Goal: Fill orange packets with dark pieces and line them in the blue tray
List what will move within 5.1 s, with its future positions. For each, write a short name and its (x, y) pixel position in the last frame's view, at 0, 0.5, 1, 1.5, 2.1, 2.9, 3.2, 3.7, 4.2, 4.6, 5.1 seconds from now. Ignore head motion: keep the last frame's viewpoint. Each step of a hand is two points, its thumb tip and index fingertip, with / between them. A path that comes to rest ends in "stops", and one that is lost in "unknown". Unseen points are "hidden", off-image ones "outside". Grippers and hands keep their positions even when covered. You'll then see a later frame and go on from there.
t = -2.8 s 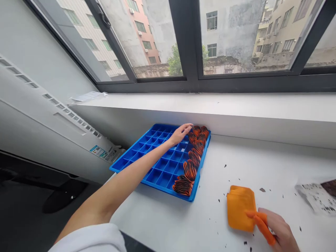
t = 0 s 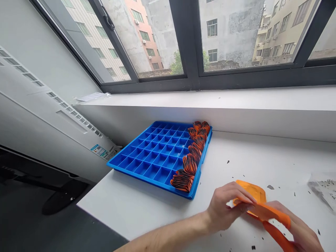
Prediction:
orange packet: (251, 203) (254, 204) (253, 199) (253, 202) (243, 195) (247, 195) (250, 195) (250, 197) (251, 199) stops
flat dark piece: outside outside outside outside outside outside outside outside outside outside (266, 194)
left hand: (254, 206)/(252, 208) (253, 202)/(247, 203) (255, 204)/(254, 202) (253, 204)/(251, 203) (247, 198)/(250, 199) (247, 197)/(250, 197) (250, 198)/(253, 197) (249, 197)/(255, 200) (249, 199)/(255, 202) (252, 201)/(257, 203) (254, 201)/(254, 201)
right hand: (267, 218)/(256, 205) (262, 211)/(254, 202) (264, 209)/(257, 212) (261, 209)/(253, 203) outside outside outside outside outside outside (278, 184)/(282, 193)

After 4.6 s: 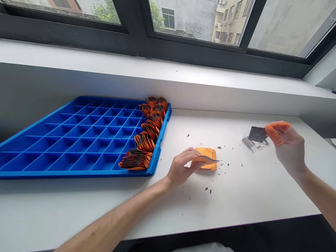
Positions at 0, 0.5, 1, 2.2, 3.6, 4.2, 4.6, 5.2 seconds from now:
orange packet: (205, 161) (204, 160) (202, 161) (205, 160) (202, 160) (201, 156) stops
flat dark piece: (258, 134) (207, 152) (203, 155) (202, 154) (200, 155) (197, 155) (195, 154) hidden
left hand: (204, 162)/(207, 162) (205, 161)/(205, 161) (205, 163)/(205, 163) (204, 163)/(204, 162) (204, 162)/(203, 161) (199, 158)/(201, 157) (199, 159)/(202, 157) (201, 162)/(207, 153)
right hand: (264, 128)/(266, 130) (220, 140)/(222, 147) (216, 146)/(216, 151) (216, 143)/(217, 149) (217, 148)/(216, 152) (212, 153)/(209, 154) (209, 163)/(204, 162) (214, 167)/(204, 160)

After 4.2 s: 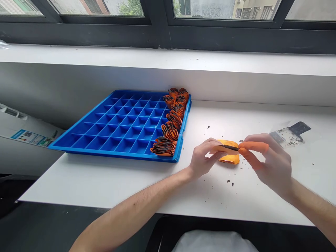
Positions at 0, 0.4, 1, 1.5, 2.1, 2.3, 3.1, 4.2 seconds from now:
orange packet: (228, 149) (227, 148) (227, 149) (226, 154) (222, 168) (224, 167) (214, 116) (172, 98)
left hand: (226, 151)/(228, 150) (225, 152)/(228, 150) (227, 155)/(236, 147) (227, 158)/(233, 154) (230, 157)/(231, 158) (230, 158)/(229, 159) (154, 92)/(159, 83) (166, 108)/(170, 103)
right hand: (243, 147)/(241, 148) (238, 157)/(234, 156) (246, 162)/(233, 153) (244, 156)/(235, 155) (233, 153)/(231, 158) (231, 155)/(243, 166) (223, 112)/(222, 122) (170, 98)/(175, 98)

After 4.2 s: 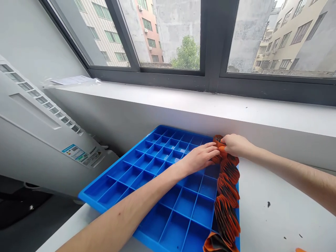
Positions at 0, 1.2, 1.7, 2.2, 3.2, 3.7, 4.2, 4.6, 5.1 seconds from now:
orange packet: (222, 148) (218, 147) (216, 149) (216, 151) (216, 147) (217, 153) (217, 156) (215, 155) (218, 152)
left hand: (213, 160)/(219, 155) (212, 157)/(220, 159) (207, 156)/(213, 150) (211, 160)/(214, 150) (214, 154)/(214, 145) (216, 147)/(216, 153) (216, 151)/(215, 156) (215, 152)/(215, 158) (214, 151)/(213, 154)
right hand: (219, 148)/(225, 149) (222, 149)/(223, 153) (223, 153)/(223, 154) (221, 154)/(221, 153) (220, 151)/(225, 153) (238, 153)/(229, 147) (246, 158)/(233, 145) (245, 159)/(234, 144) (243, 161)/(231, 151)

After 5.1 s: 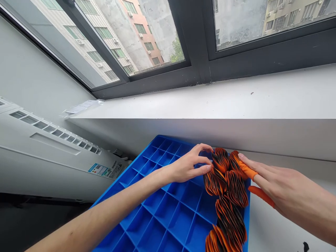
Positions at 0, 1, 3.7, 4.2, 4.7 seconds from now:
orange packet: (219, 168) (219, 167) (216, 214) (221, 220) (222, 226)
blue compartment tray: (171, 206) (173, 217) (167, 228) (170, 232) (170, 237)
left hand: (212, 169)/(213, 171) (215, 171)/(218, 173) (211, 217)/(219, 213) (217, 215)/(216, 215) (215, 213)/(207, 222)

